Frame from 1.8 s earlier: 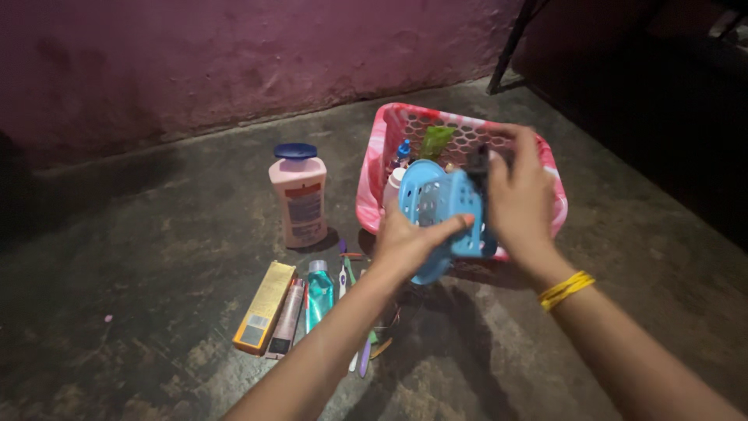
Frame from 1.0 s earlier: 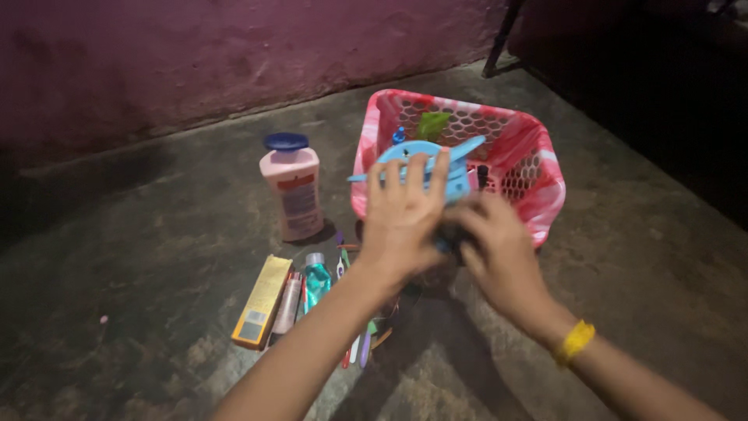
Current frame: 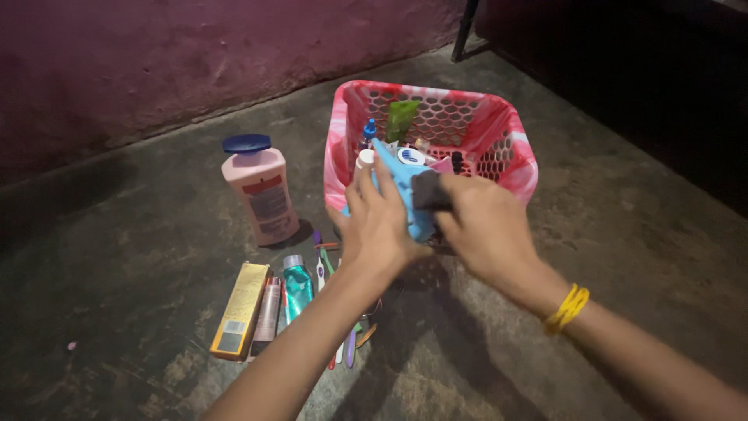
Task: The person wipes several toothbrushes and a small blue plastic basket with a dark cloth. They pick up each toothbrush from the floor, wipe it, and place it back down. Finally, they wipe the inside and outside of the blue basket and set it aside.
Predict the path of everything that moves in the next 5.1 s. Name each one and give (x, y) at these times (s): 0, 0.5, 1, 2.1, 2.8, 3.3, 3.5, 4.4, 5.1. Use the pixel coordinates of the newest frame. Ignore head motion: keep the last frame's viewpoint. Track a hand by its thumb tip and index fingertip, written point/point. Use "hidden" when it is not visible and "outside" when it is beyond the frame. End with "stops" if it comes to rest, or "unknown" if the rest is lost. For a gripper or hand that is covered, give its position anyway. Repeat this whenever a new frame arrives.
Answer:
small blue plastic basket: (403, 196) (392, 198) (400, 206) (398, 206) (401, 196) (410, 188) (402, 208) (428, 230) (414, 237)
dark cloth: (430, 192) (450, 214) (388, 207) (432, 196) (434, 224) (435, 241) (449, 196) (467, 192) (433, 211)
left hand: (435, 253)/(375, 154) (385, 249)/(359, 150) (395, 262)/(383, 166) (381, 250)/(377, 152) (385, 235)/(383, 144) (392, 226)/(404, 134) (383, 210)/(406, 158) (407, 276)/(406, 182) (395, 273)/(402, 178)
right hand: (438, 217)/(440, 195) (463, 228)/(429, 197) (411, 214)/(393, 187) (447, 223)/(427, 193) (440, 248)/(406, 225) (432, 239)/(413, 227) (442, 175)/(424, 170) (480, 215)/(452, 189) (441, 229)/(422, 201)

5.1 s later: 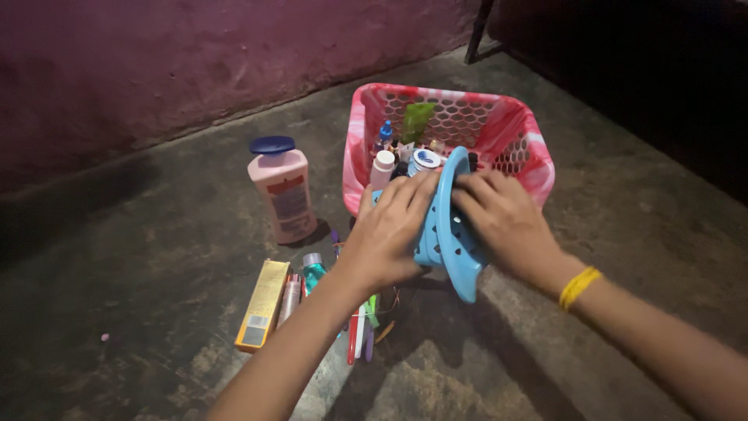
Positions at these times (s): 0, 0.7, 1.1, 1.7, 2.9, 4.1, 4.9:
small blue plastic basket: (444, 227) (450, 203) (455, 208) (440, 186) (377, 152) (414, 186) (437, 212)
dark cloth: (463, 201) (491, 220) (478, 234) (512, 132) (430, 131) hidden hidden
left hand: (423, 262)/(433, 168) (441, 248)/(438, 153) (439, 216)/(459, 165) (446, 168)/(443, 178) (356, 144)/(403, 145) (425, 191)/(380, 204) (453, 214)/(398, 209)
right hand: (471, 220)/(452, 191) (453, 247)/(441, 236) (447, 203)/(441, 192) (488, 146)/(501, 119) (418, 179)/(426, 130) (438, 213)/(453, 170) (484, 198)/(487, 184)

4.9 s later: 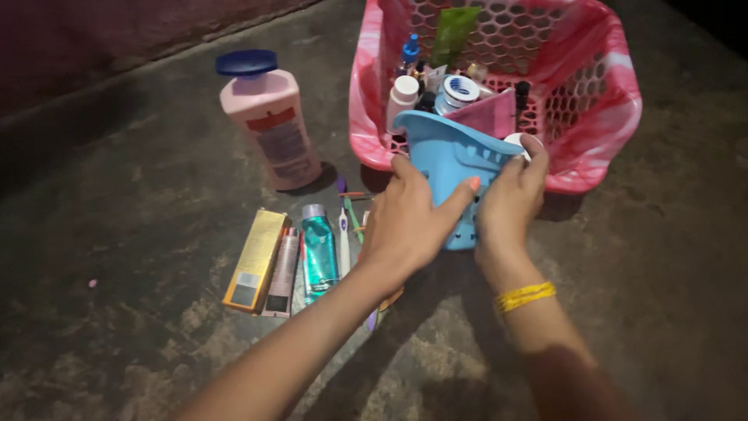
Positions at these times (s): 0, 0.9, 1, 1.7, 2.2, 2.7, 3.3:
small blue plastic basket: (456, 173) (609, 184) (625, 202) (585, 215) (598, 218) stops
dark cloth: hidden (712, 234) (702, 255) hidden hidden hidden (473, 177)
small blue-lavender tube: (520, 165) (520, 165) (520, 165) (520, 165) (520, 165) (480, 143) (406, 183)
left hand: (477, 184)/(404, 172) (477, 208)/(484, 150) (445, 205)/(454, 186) (412, 214)/(418, 183) (431, 189)/(433, 161) (418, 192)/(425, 158) (398, 139)/(403, 154)
right hand: (520, 160)/(525, 141) (662, 244)/(685, 205) (670, 264)/(690, 237) (593, 251)/(628, 208) (497, 155)/(501, 138) (498, 163)/(494, 145) (436, 171)/(448, 133)

